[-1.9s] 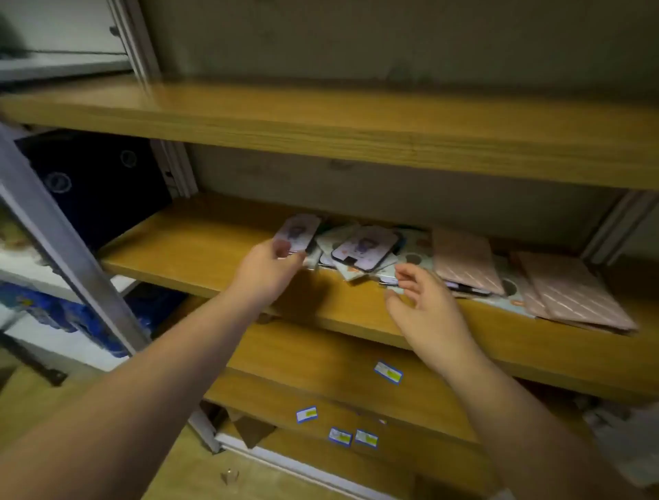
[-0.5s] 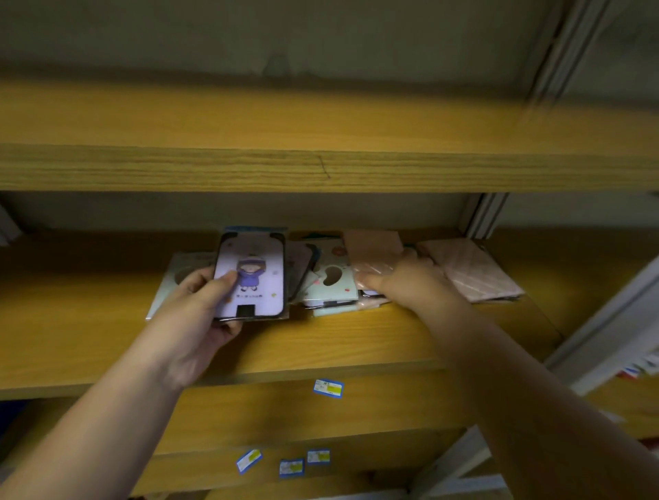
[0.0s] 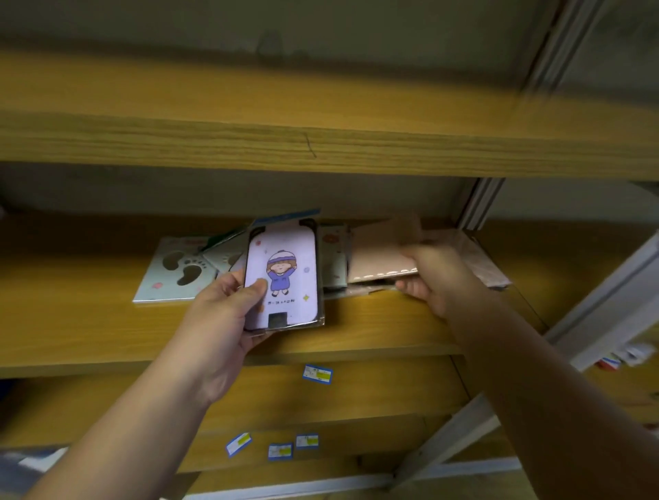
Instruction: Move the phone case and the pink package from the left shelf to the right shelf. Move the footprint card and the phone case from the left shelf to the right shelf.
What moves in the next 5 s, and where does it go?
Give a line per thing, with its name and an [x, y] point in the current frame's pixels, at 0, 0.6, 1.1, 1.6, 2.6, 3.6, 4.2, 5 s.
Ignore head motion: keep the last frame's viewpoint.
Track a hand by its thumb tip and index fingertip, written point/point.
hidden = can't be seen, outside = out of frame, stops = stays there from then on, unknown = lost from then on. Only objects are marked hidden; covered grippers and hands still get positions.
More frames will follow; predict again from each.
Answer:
purple cartoon phone case: [282, 274] [432, 368] outside outside [653, 264] stops
pink quilted package: [384, 249] [621, 397] outside outside outside outside stops
left hand: [263, 282]/[269, 273] [433, 387]/[431, 364] outside outside outside/[657, 265] outside outside [379, 460]/[328, 413]
right hand: [398, 248]/[397, 250] outside outside outside outside outside outside [454, 392]/[427, 341]

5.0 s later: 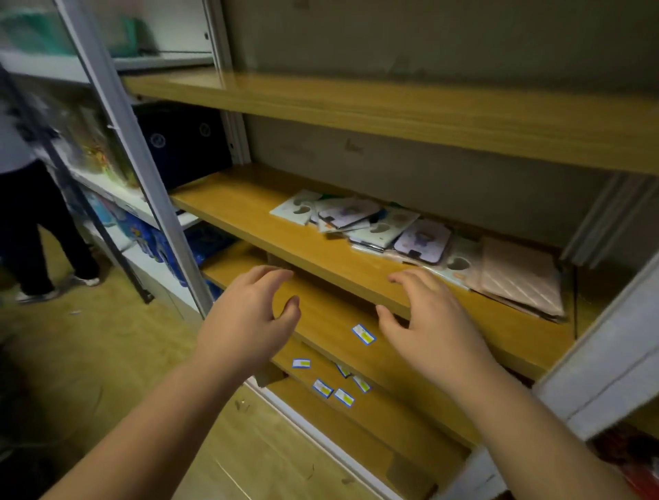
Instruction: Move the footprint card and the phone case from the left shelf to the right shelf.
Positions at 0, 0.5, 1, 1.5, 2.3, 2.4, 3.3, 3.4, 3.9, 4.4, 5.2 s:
"Happy Day" footprint card: [299, 206] [299, 206] [304, 203] [290, 206] [287, 202] [289, 203] [311, 212] [317, 218] [375, 296] [568, 435] outside
purple cartoon phone case: [348, 211] [348, 211] [348, 211] [348, 211] [349, 212] [346, 212] [388, 214] [397, 227] [473, 347] outside outside
left hand: [299, 294]/[294, 266] [291, 223]/[287, 209] [305, 211]/[286, 194] [285, 201]/[273, 200] [273, 194]/[268, 191] [275, 195]/[270, 192] [293, 204]/[294, 197] [299, 209]/[300, 201] [364, 292]/[358, 283] [573, 436]/[591, 458] outside
right hand: [377, 305]/[383, 272] [334, 248]/[343, 228] [326, 233]/[341, 217] [338, 209]/[373, 214] [346, 215]/[360, 221] [348, 215]/[356, 222] [400, 216]/[400, 216] [411, 229]/[410, 229] [524, 354]/[514, 333] outside outside

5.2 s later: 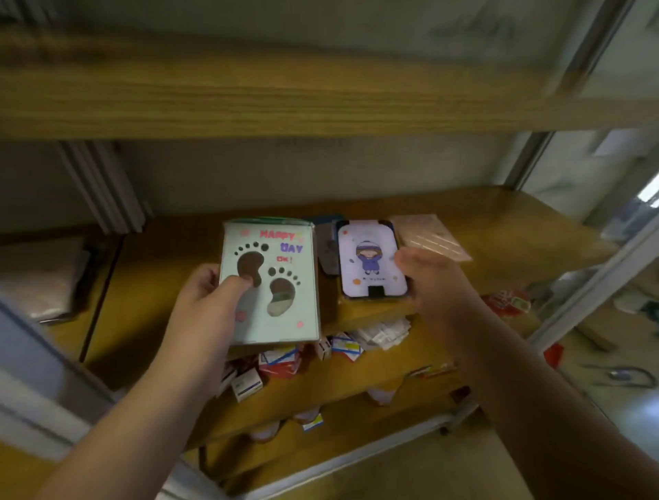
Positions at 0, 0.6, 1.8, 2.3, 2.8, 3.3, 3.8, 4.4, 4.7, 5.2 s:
"Happy Day" footprint card: [270, 281] [315, 240] [520, 226] [512, 225] stops
purple cartoon phone case: [370, 259] [348, 241] stops
left hand: [250, 271]/[245, 268] [290, 239]/[284, 232] [513, 221]/[484, 208] [479, 224]/[471, 217] [346, 280]/[323, 258] outside outside outside outside outside
right hand: [392, 257]/[386, 259] [360, 235]/[365, 247] [596, 248]/[590, 227] [531, 231]/[521, 211] [415, 274]/[405, 248] [78, 471]/[78, 393] outside outside outside outside

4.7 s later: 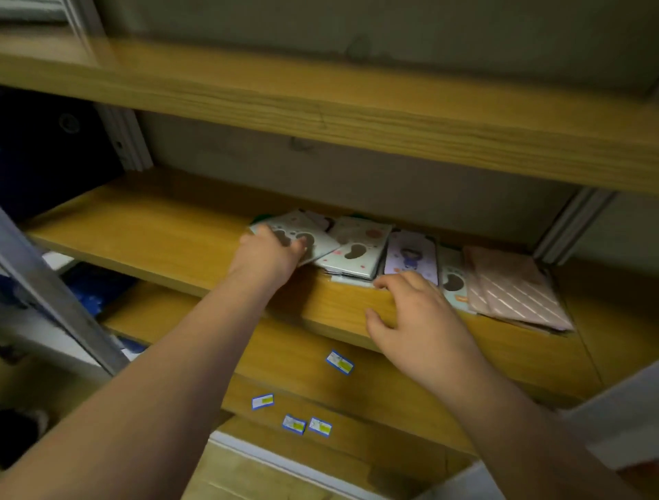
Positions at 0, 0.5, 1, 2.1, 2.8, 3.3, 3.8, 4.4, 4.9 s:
footprint card with a heart: [295, 237] [275, 234] [301, 243] [367, 289] outside outside outside outside outside
purple cartoon phone case: [411, 256] [411, 256] [408, 252] [479, 330] outside outside outside outside outside
left hand: [303, 237]/[261, 232] [273, 242]/[257, 234] [286, 254]/[279, 234] [352, 302]/[340, 274] outside outside outside outside outside
right hand: [367, 307]/[373, 278] [382, 303]/[394, 275] [382, 258]/[439, 246] [512, 337]/[501, 322] outside outside outside outside outside

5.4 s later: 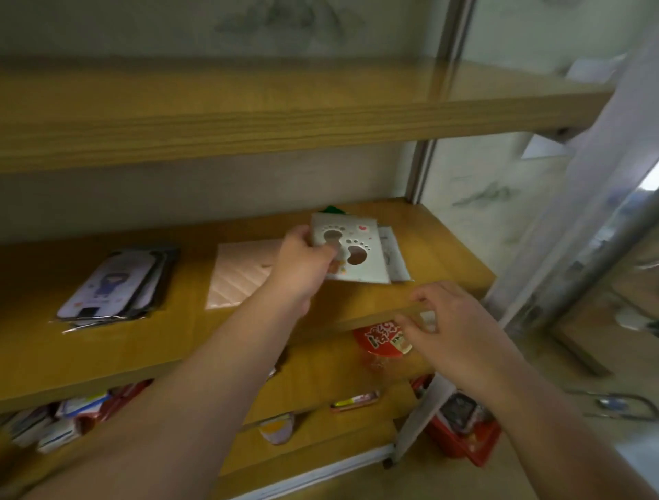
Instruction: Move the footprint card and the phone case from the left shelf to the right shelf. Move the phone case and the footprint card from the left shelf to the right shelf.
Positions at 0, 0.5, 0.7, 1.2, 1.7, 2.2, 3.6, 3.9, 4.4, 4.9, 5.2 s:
footprint card with a heart: [348, 247] [377, 256] [364, 256] stops
left hand: [337, 247]/[328, 233] [360, 250]/[339, 236] [344, 232]/[334, 215] [235, 284]/[235, 260] outside unknown
right hand: [394, 313]/[400, 291] [414, 312]/[417, 285] [400, 306]/[402, 278] [272, 309]/[278, 280] outside outside outside outside outside outside outside

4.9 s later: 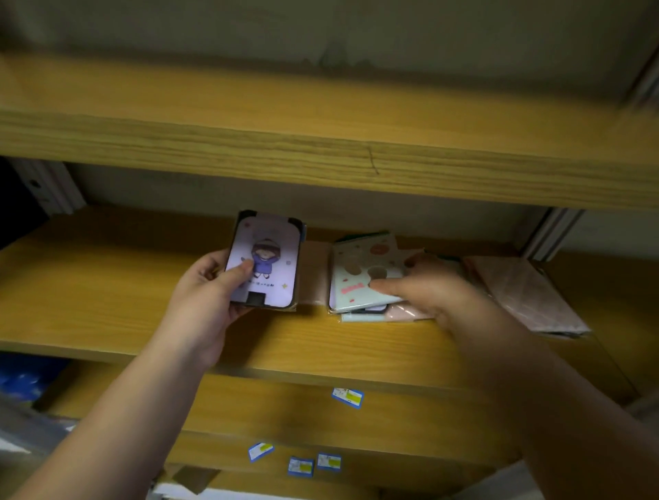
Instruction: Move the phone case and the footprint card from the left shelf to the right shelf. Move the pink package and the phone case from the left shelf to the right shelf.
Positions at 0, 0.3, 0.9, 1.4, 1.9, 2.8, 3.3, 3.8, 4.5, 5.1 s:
purple cartoon phone case: [265, 260] [292, 274] [477, 378] outside outside outside stops
footprint card with a red bear: [370, 272] [409, 264] [640, 384] outside outside outside outside outside outside hidden
left hand: [250, 265]/[247, 254] [276, 279]/[272, 269] [470, 390]/[461, 374] outside outside outside outside outside outside outside
right hand: [369, 285]/[391, 277] [425, 264]/[422, 270] outside outside outside outside outside outside outside outside

